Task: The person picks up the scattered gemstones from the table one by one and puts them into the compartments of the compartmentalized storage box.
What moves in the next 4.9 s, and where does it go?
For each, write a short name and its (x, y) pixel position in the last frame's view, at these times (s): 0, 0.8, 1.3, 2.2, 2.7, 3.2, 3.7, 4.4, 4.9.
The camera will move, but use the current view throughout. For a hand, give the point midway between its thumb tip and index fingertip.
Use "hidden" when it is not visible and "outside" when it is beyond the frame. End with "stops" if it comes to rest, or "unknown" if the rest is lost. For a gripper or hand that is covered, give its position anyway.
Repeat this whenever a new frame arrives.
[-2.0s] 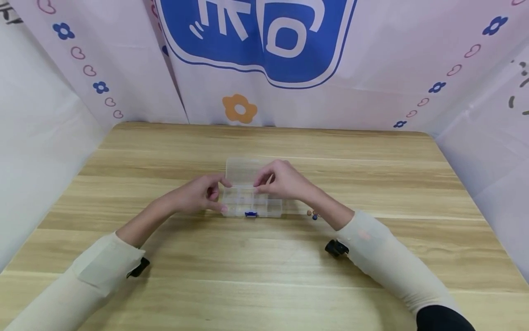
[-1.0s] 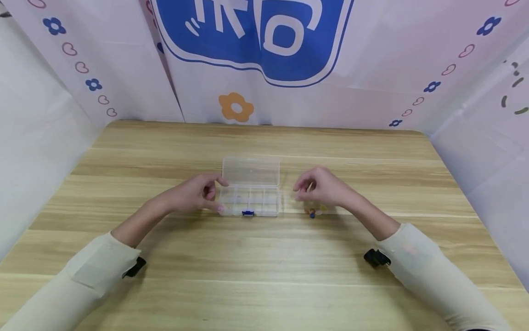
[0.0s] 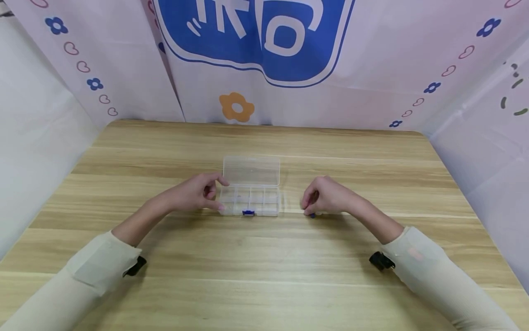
peach orange gemstone: (305, 209) (303, 204) (301, 201) (295, 195) (288, 193) (279, 190) (266, 190) (254, 193) (249, 196)
right hand: (298, 212) (296, 204) (295, 201) (288, 194) (281, 192) (273, 190) (259, 190) (248, 193) (243, 196)

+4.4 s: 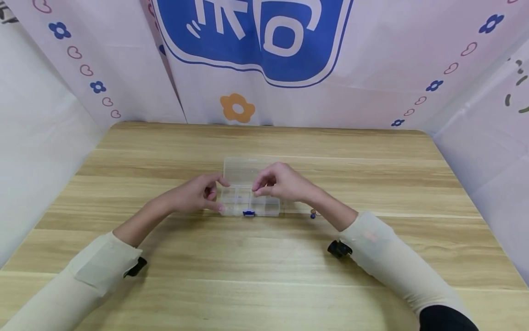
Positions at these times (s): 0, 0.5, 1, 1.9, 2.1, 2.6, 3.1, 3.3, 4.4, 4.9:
peach orange gemstone: (255, 193) (250, 196) (244, 199) (243, 200) (247, 206) stops
right hand: (248, 194) (243, 196) (237, 199) (237, 200) (240, 198) (266, 193) (285, 198) (291, 200) (314, 208) (315, 208)

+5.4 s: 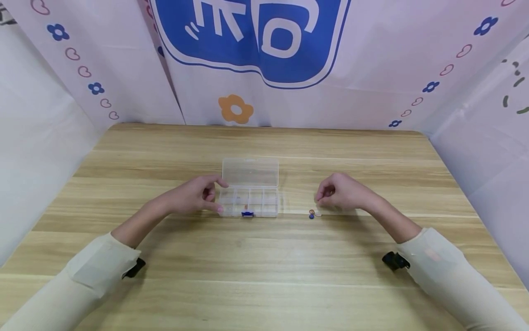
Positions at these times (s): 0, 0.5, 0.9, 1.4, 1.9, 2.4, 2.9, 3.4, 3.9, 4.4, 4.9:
yellow gemstone: (317, 204) (314, 202) (311, 198) (301, 194) (288, 192) (280, 190) (270, 189) (261, 189) (257, 190) (260, 193) (260, 193)
right hand: (311, 203) (310, 201) (305, 198) (294, 194) (282, 192) (274, 190) (263, 189) (254, 189) (250, 190) (250, 188) (268, 189)

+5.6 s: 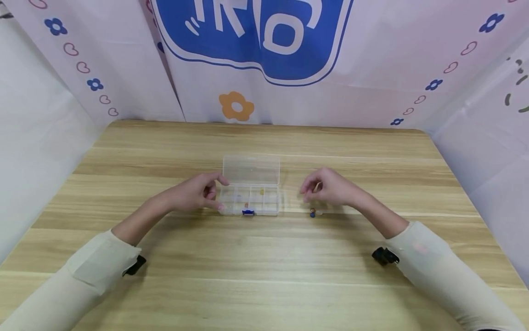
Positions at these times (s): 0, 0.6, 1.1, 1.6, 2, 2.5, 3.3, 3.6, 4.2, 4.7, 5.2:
amber brown gemstone: (312, 210) (312, 208) (311, 208) (310, 206) (309, 205) (307, 203) (300, 195) (294, 191) (282, 191) (273, 193) (266, 197)
right hand: (296, 198) (303, 208) (303, 208) (302, 205) (301, 204) (299, 202) (293, 195) (286, 189) (276, 192) (266, 194) (258, 198)

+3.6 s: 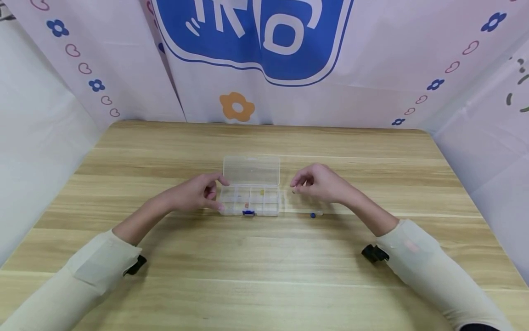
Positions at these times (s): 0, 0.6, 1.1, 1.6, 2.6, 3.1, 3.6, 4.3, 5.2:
amber brown gemstone: (294, 191) (283, 191) (273, 193) (266, 198) (260, 200) (260, 205) stops
right hand: (287, 190) (276, 192) (267, 194) (259, 198) (252, 200) (253, 198) (266, 195) (290, 203) (313, 212)

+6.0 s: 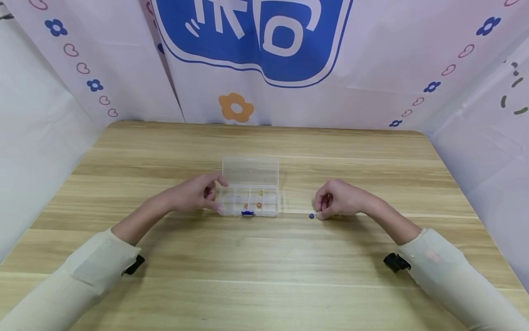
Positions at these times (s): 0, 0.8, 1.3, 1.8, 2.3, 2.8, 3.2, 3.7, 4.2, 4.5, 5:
clear gemstone: (318, 214) (315, 209) (313, 205) (308, 201) (302, 197) (296, 193) (289, 191) (281, 189) (273, 190) stops
right hand: (311, 215) (309, 210) (306, 206) (300, 202) (296, 198) (289, 194) (282, 191) (273, 190) (266, 190) (266, 191) (278, 189)

